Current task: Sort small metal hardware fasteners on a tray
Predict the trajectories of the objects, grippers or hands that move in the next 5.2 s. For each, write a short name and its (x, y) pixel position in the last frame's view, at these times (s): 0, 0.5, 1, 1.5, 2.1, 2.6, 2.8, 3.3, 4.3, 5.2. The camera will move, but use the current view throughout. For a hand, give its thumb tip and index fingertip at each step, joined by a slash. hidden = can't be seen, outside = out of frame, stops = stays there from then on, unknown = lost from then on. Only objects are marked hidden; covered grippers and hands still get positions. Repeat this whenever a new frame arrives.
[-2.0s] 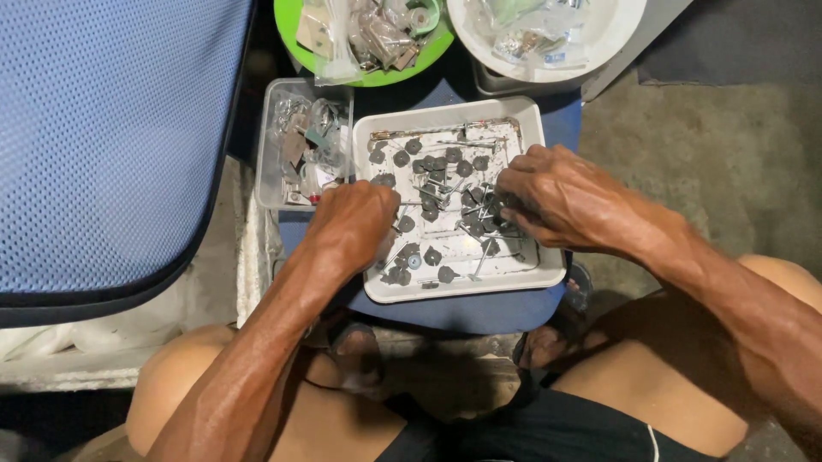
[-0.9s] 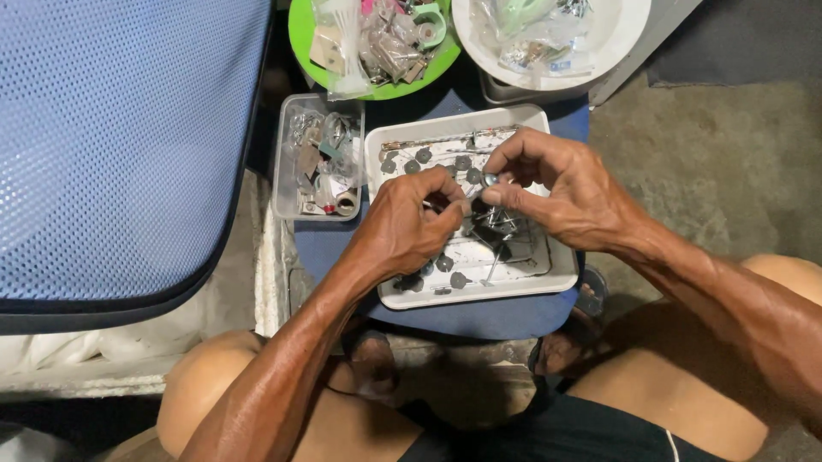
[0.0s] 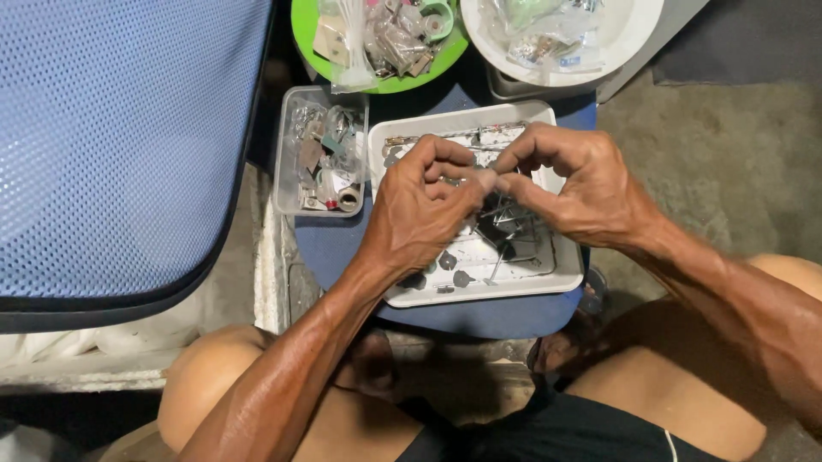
silver roofing nail: (489, 181) (508, 185) hidden hidden hidden hidden hidden hidden hidden hidden
silver roofing nail: hidden hidden hidden hidden hidden hidden (470, 196) (478, 186) (484, 206) (489, 180)
left hand: (488, 182)/(475, 165) (462, 187)/(453, 183) (429, 262)/(424, 264) (440, 223)/(445, 230) (419, 232)/(416, 235) (398, 241)/(400, 247) (433, 212)/(424, 207) (461, 182)/(455, 172) (482, 205)/(476, 215) (459, 179)/(440, 185)
right hand: (495, 179)/(495, 171) (533, 193)/(532, 187) (521, 218)/(516, 203) (490, 223)/(496, 214) (509, 172)/(511, 164) (499, 194)/(502, 186) (489, 204)/(488, 196) (489, 191)/(493, 199) (490, 206)/(493, 218) (494, 205)/(490, 171)

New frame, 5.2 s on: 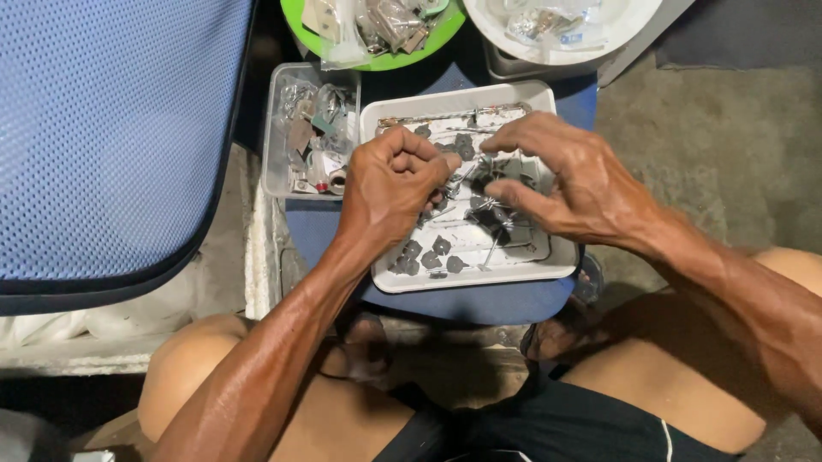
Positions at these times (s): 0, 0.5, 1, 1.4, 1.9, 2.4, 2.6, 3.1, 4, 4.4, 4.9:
silver roofing nail: (487, 162) (490, 144) (555, 76) (546, 156) (489, 168) (480, 160) (485, 156) (515, 154) hidden hidden hidden
silver roofing nail: hidden hidden hidden hidden hidden hidden hidden hidden (532, 156) (502, 164) (512, 158)
left hand: (456, 160)/(437, 167) (490, 136)/(493, 142) (429, 156)/(435, 146) (439, 160)/(447, 165) (457, 142)/(464, 133) (457, 148)/(467, 145) (468, 159)/(484, 150) (455, 181)/(474, 175) (471, 151)/(476, 149) (476, 152)/(481, 149) (496, 163)/(509, 156)
right hand: (492, 188)/(488, 152) (488, 170)/(493, 121) (565, 112)/(562, 93) (551, 177)/(549, 155) (500, 170)/(488, 164) (494, 167)/(479, 160) (488, 163)/(482, 138) (524, 150)/(512, 140) (522, 163)/(524, 151) (512, 174)/(509, 169) (507, 166)/(509, 147)

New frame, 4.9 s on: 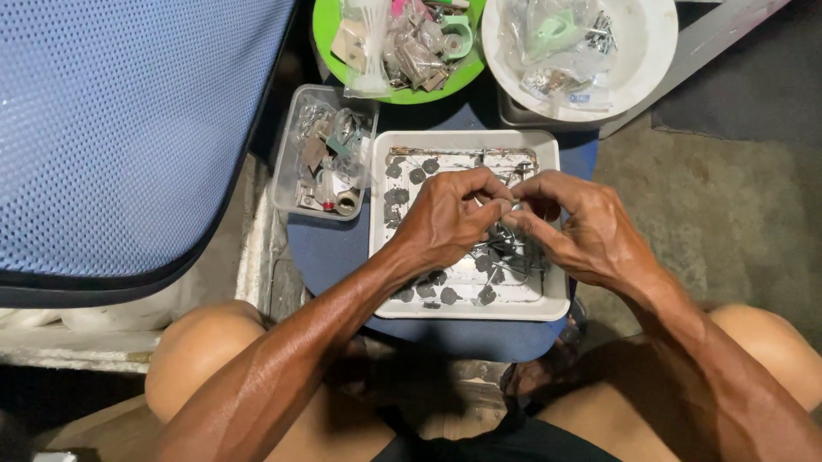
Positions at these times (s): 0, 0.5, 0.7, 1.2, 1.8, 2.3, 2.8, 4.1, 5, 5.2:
silver roofing nail: hidden hidden hidden hidden (511, 207) (505, 202) (507, 186) (499, 176) (495, 180) (491, 183)
left hand: (498, 208)/(510, 203) (462, 213)/(468, 214) (441, 220)/(448, 215) (456, 189)/(471, 195) (471, 188)/(482, 185) (493, 209)/(505, 200) (491, 192)/(502, 183) (453, 187)/(460, 188) (482, 183)/(484, 176) (473, 181)/(478, 173)
right hand: (508, 214)/(511, 196) (516, 238)/(508, 228) (528, 263)/(508, 236) (503, 266)/(502, 255) (520, 220)/(527, 219) (516, 207)/(519, 213) (508, 189)/(506, 161) (510, 191)/(511, 193) (506, 170)/(506, 176) (502, 175)/(499, 176)

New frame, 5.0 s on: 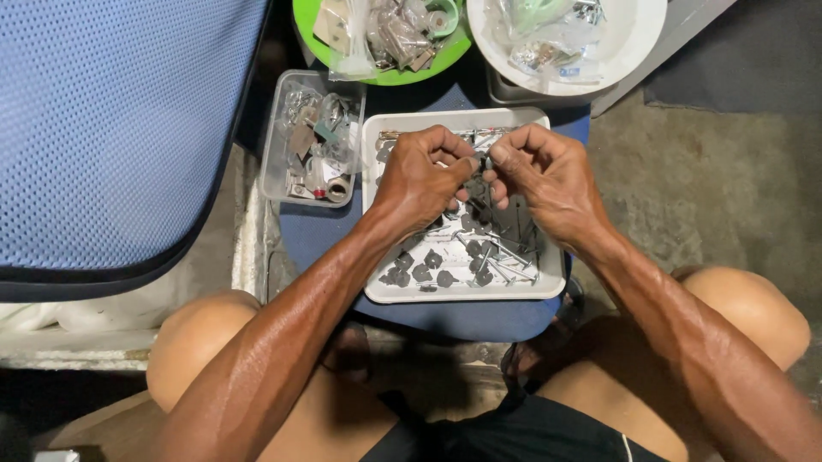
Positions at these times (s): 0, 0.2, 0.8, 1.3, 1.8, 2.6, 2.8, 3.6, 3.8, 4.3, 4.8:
left hand: (471, 164)/(473, 158) (461, 162)/(466, 154) (470, 170)/(480, 160) (426, 183)/(438, 183) (420, 196)/(424, 199) (436, 173)/(441, 186) (442, 162)/(452, 165) (472, 183)/(483, 183) (458, 189)/(471, 191) (462, 219)/(469, 223) (466, 224)/(464, 228)
right hand: (495, 149)/(495, 156) (490, 155)/(488, 156) (488, 159)/(487, 150) (501, 174)/(513, 164) (522, 246)/(509, 238) (493, 205)/(481, 190) (486, 204)/(477, 185) (487, 191)/(483, 179) (509, 174)/(510, 143) (537, 258)/(517, 237) (521, 265)/(519, 235)

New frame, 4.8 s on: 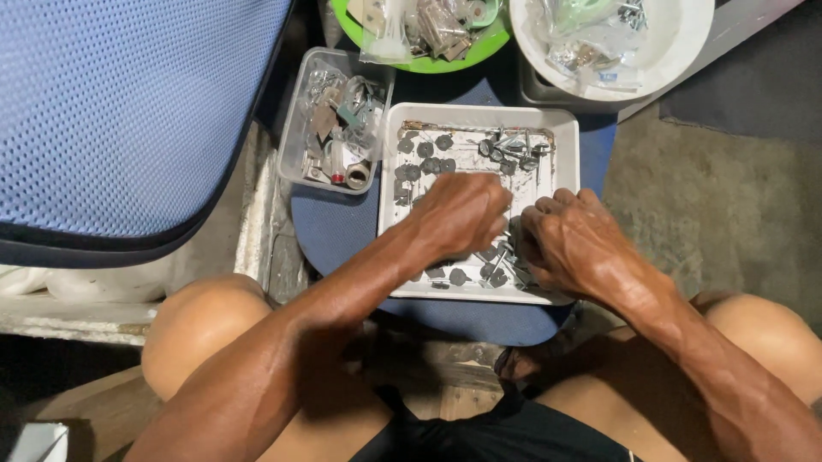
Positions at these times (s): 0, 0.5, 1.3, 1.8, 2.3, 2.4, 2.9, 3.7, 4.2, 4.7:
silver roofing nail: hidden hidden (514, 197) (522, 171) (543, 187) (548, 185) (572, 175) stops
left hand: (486, 223)/(483, 227) (413, 168)/(426, 167) (500, 187)/(510, 184) (505, 169)/(512, 162) (506, 196)/(516, 188) (495, 212)/(499, 216) (490, 260)/(482, 252) (491, 200)/(494, 204) (505, 209)/(510, 208) (508, 205)/(515, 207)
right hand: (537, 269)/(537, 238) (519, 228)/(524, 223) (524, 207)/(531, 215) (528, 193)/(532, 153) (542, 197)/(554, 185) (544, 180)/(559, 165) (549, 282)/(541, 269) (539, 231)/(540, 238) (536, 229)/(542, 236) (535, 226)/(535, 234)

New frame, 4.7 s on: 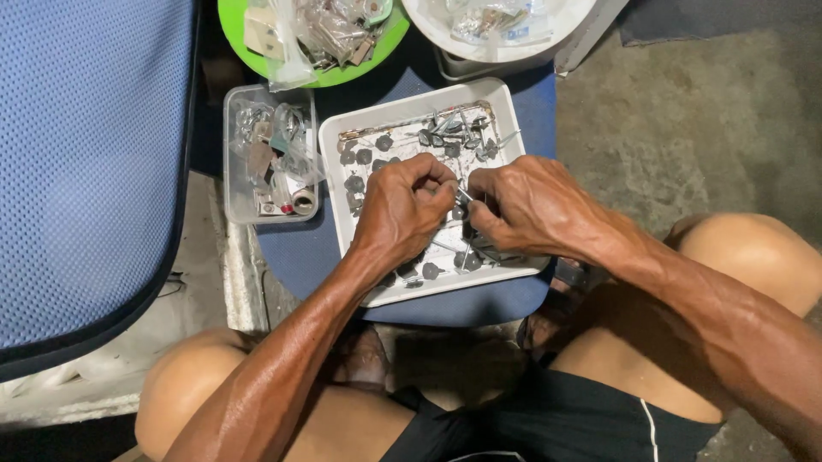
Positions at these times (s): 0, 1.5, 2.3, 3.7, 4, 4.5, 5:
silver roofing nail: (464, 195) (485, 144) hidden hidden hidden hidden hidden
silver roofing nail: hidden hidden (437, 186) (433, 185) (430, 192) (413, 198) (404, 183)
dark rubber washer: hidden hidden hidden (413, 196) (409, 200) (403, 194) (396, 181)
left hand: (447, 189)/(455, 189) (418, 209)/(399, 201) (420, 196)/(435, 185) (403, 207)/(409, 194) (399, 208)/(408, 197) (391, 201)/(397, 191) (387, 182)/(388, 172)
right hand: (477, 203)/(482, 210) (515, 141)/(502, 142) (448, 192)/(450, 187) (436, 200)/(433, 191) (430, 199)/(428, 194) (414, 196)/(403, 195) (403, 183)/(388, 167)

